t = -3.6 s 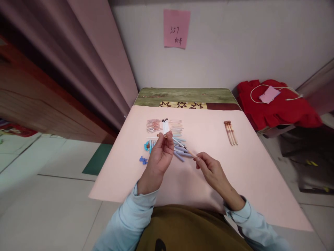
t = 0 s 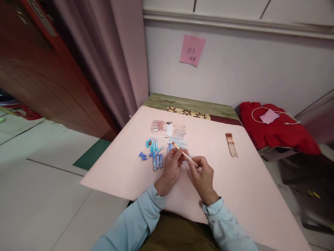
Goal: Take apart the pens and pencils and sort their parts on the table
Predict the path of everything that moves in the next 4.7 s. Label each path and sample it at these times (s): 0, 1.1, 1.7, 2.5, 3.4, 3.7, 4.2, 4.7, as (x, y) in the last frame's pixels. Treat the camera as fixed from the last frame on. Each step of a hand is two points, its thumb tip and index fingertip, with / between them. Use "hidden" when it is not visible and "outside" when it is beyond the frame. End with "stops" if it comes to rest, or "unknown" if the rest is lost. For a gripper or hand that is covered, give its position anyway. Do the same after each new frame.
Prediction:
beige pen barrel with refill: (191, 160) (188, 158) (187, 158) (189, 158) (189, 157) (189, 156) (186, 155) (187, 158)
small brown pen topper: (150, 143) (150, 143) (150, 143) hidden hidden (167, 139) (172, 140) (173, 142)
left hand: (182, 150)/(182, 150) (182, 151)/(182, 151) (183, 151)/(184, 152) (168, 143)/(167, 141) (150, 144)/(152, 145) (165, 137)/(166, 137) (170, 138)/(173, 137) (171, 139)/(174, 137)

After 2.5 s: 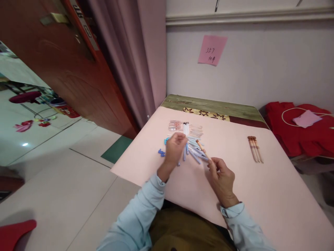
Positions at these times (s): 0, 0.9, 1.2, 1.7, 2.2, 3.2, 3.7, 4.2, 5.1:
beige pen barrel with refill: (208, 157) (207, 156) (207, 155) (204, 154) (205, 157) (254, 145) (262, 149) (258, 150) (264, 155)
brown patterned upper pen tube: (200, 145) (200, 145) (199, 145) (194, 143) (196, 146) (255, 131) (260, 139) (257, 139) (260, 144)
small brown pen topper: hidden hidden (185, 137) (190, 138) (191, 140) (256, 123) (260, 134) (256, 133) (259, 138)
left hand: (186, 140)/(185, 138) (168, 141)/(170, 142) (184, 135)/(184, 135) (188, 136)/(191, 135) (190, 137)/(192, 136) (185, 139)/(180, 133) unknown
right hand: (210, 161)/(210, 161) (211, 161)/(210, 160) (210, 160)/(210, 160) (209, 160)/(208, 161) (207, 161)/(207, 162) (254, 151)/(252, 151) (268, 151)/(266, 153) (266, 149)/(263, 153) (219, 144)/(216, 143)

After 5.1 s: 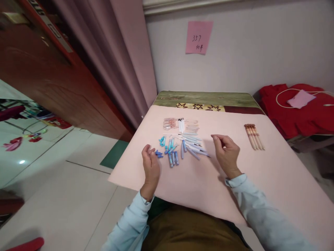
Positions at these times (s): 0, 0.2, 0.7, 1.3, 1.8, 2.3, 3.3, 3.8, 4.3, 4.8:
left hand: (151, 152)/(149, 146) (156, 151)/(149, 146) (181, 165)/(165, 139) (161, 147)/(157, 139) (143, 148)/(148, 144) (155, 149)/(155, 146) (154, 148)/(154, 145) (202, 137)/(198, 137) (193, 137)/(189, 134) (174, 145)/(174, 146)
right hand: (215, 138)/(212, 137) (217, 135)/(213, 135) (212, 138)/(210, 140) (209, 141)/(207, 143) (208, 144)/(207, 147) (202, 148)/(203, 149) (209, 140)/(208, 138) (206, 142)/(205, 139) stops

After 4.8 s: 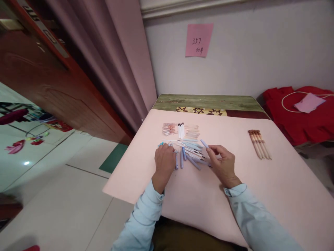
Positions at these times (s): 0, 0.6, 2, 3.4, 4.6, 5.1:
turquoise upper pen tube: hidden (163, 148) (160, 151) (164, 153) (175, 161) (173, 160)
left hand: (174, 153)/(174, 154) (165, 148)/(167, 149) (158, 149)/(159, 143) (162, 151)/(165, 149) (176, 160)/(178, 161) (170, 153)/(174, 159)
right hand: (208, 149)/(208, 149) (209, 148)/(207, 147) (181, 151)/(181, 150) (186, 148)/(186, 150) (183, 171)/(188, 176) (175, 162)/(182, 166)

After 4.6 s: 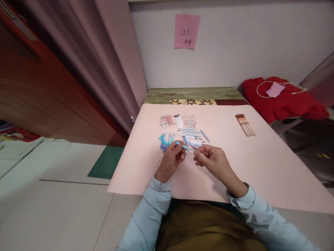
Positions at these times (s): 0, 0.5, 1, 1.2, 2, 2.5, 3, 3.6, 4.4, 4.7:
turquoise upper pen tube: (182, 146) (180, 145) (164, 139) (168, 139) (172, 139) (161, 137) (163, 137) (168, 138) (172, 141) (155, 139)
left hand: (183, 144)/(184, 146) (176, 140)/(179, 146) (161, 138)/(164, 138) (163, 138)/(165, 138) (172, 139)/(173, 138) (159, 140)/(160, 138) (161, 140)/(162, 138) (167, 139)/(168, 138) (172, 140)/(172, 141) (152, 142)/(153, 136)
right hand: (193, 152)/(195, 157) (184, 145)/(189, 150) (186, 141)/(184, 142) (180, 141)/(180, 143) (187, 139)/(187, 140) (189, 141)/(186, 142) (180, 138)/(182, 139) (183, 134)/(181, 134) (177, 141)/(179, 141) (186, 137)/(187, 139)

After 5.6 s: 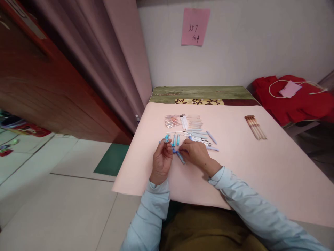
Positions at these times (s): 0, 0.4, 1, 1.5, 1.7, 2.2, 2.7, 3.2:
turquoise upper pen tube: (165, 141) (168, 141) (197, 138) (212, 147) (213, 144) (209, 147) (191, 144) (190, 145)
left hand: (164, 142)/(165, 140) (166, 142)/(168, 140) (194, 141)/(196, 140) (209, 147)/(211, 147) (209, 145)/(211, 145) (207, 145)/(207, 148) (187, 144)/(190, 142) (190, 146)/(195, 144)
right hand: (182, 150)/(180, 152) (185, 145)/(184, 148) (204, 140)/(203, 140) (221, 146)/(219, 145) (222, 144)/(219, 144) (213, 148)/(211, 145) (221, 145)/(219, 146) (218, 149)/(218, 149)

